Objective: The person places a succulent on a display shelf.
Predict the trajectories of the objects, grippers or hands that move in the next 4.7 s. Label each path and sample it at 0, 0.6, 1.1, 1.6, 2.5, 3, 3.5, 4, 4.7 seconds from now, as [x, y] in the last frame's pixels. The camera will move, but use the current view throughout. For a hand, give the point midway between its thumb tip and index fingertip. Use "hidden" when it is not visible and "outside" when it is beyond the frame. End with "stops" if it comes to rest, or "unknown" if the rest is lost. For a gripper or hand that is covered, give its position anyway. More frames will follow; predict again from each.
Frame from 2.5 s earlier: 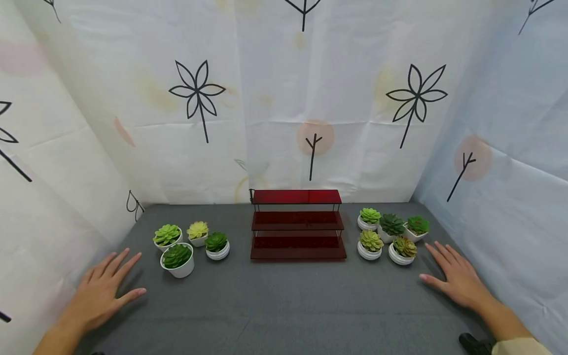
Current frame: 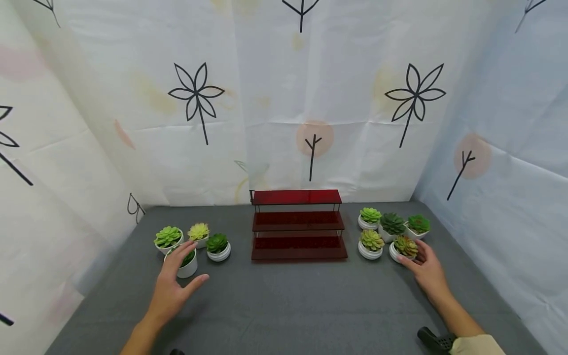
red-tipped succulent in round white pot: [404, 249] [403, 250] [404, 249] [408, 248] [405, 237] [393, 227] [378, 218] [361, 210] [346, 196]
left hand: [199, 262] [217, 256] [227, 250] [238, 246] [250, 237] [254, 234] [253, 235] [254, 236] [252, 239]
right hand: [409, 249] [406, 251] [405, 252] [410, 251] [407, 239] [395, 230] [379, 220] [362, 210] [346, 198]

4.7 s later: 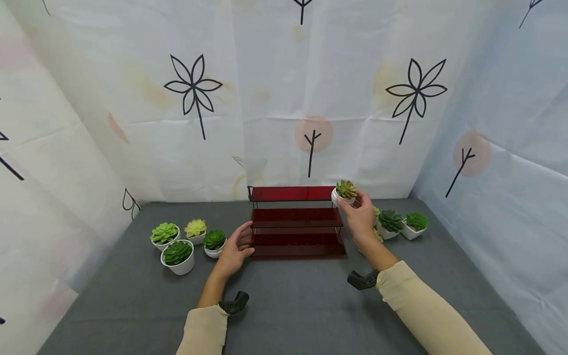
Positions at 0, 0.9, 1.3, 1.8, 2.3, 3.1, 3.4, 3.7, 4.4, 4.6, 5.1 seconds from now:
red-tipped succulent in round white pot: [345, 193] [331, 187] [323, 186] [311, 185] [302, 185] stops
right hand: [346, 195] [331, 188] [323, 186] [311, 186] [304, 186] [306, 186] [309, 188] [313, 193] [324, 215] [330, 221] [347, 234]

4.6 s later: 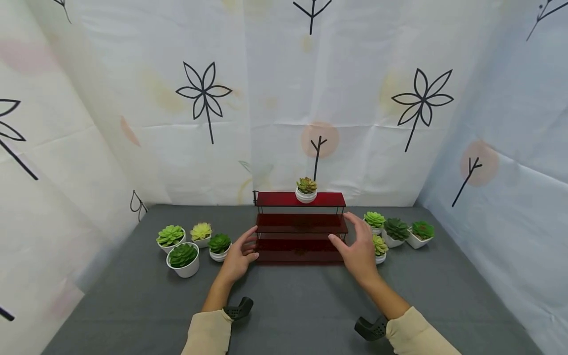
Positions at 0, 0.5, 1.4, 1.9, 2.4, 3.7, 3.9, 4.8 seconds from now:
yellow-green succulent in round white pot: [379, 249] [379, 249] [379, 249] [376, 248] [376, 248] [374, 235] [372, 227] [356, 199]
right hand: [337, 225] [354, 239] [379, 245] [380, 245] [377, 248] [375, 237] [372, 229] [357, 201]

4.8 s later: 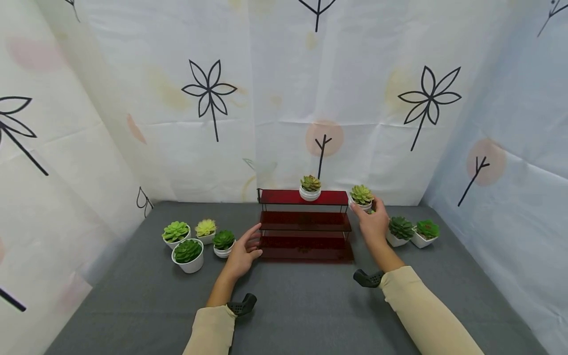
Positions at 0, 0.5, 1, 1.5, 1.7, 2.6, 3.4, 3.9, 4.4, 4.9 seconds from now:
yellow-green succulent in round white pot: [360, 198] [353, 191] [348, 190] [343, 189] [341, 189] stops
right hand: [361, 199] [354, 193] [349, 191] [344, 190] [342, 191] [340, 190] [352, 197] [370, 203] [392, 212] [413, 226]

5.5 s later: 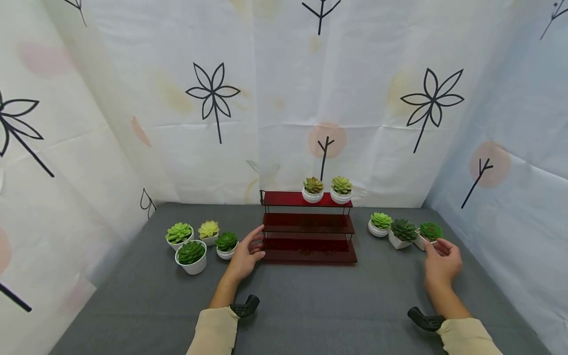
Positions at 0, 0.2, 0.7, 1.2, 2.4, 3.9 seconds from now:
bright green succulent in square white pot: [430, 235] [430, 235] [430, 235] [430, 235] [435, 236] [408, 239]
right hand: [432, 240] [436, 242] [439, 242] [437, 240] [440, 240] [411, 243]

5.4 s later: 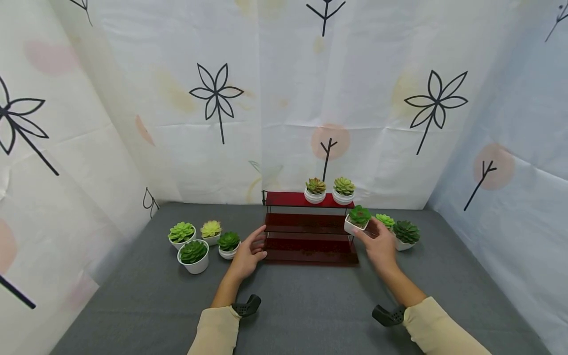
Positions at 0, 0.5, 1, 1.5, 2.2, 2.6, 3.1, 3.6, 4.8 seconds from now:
bright green succulent in square white pot: [358, 221] [344, 220] [331, 220] [322, 218] [316, 217] stops
right hand: [361, 224] [348, 222] [336, 223] [327, 221] [321, 218] [321, 218] [332, 218] [354, 213] [403, 222]

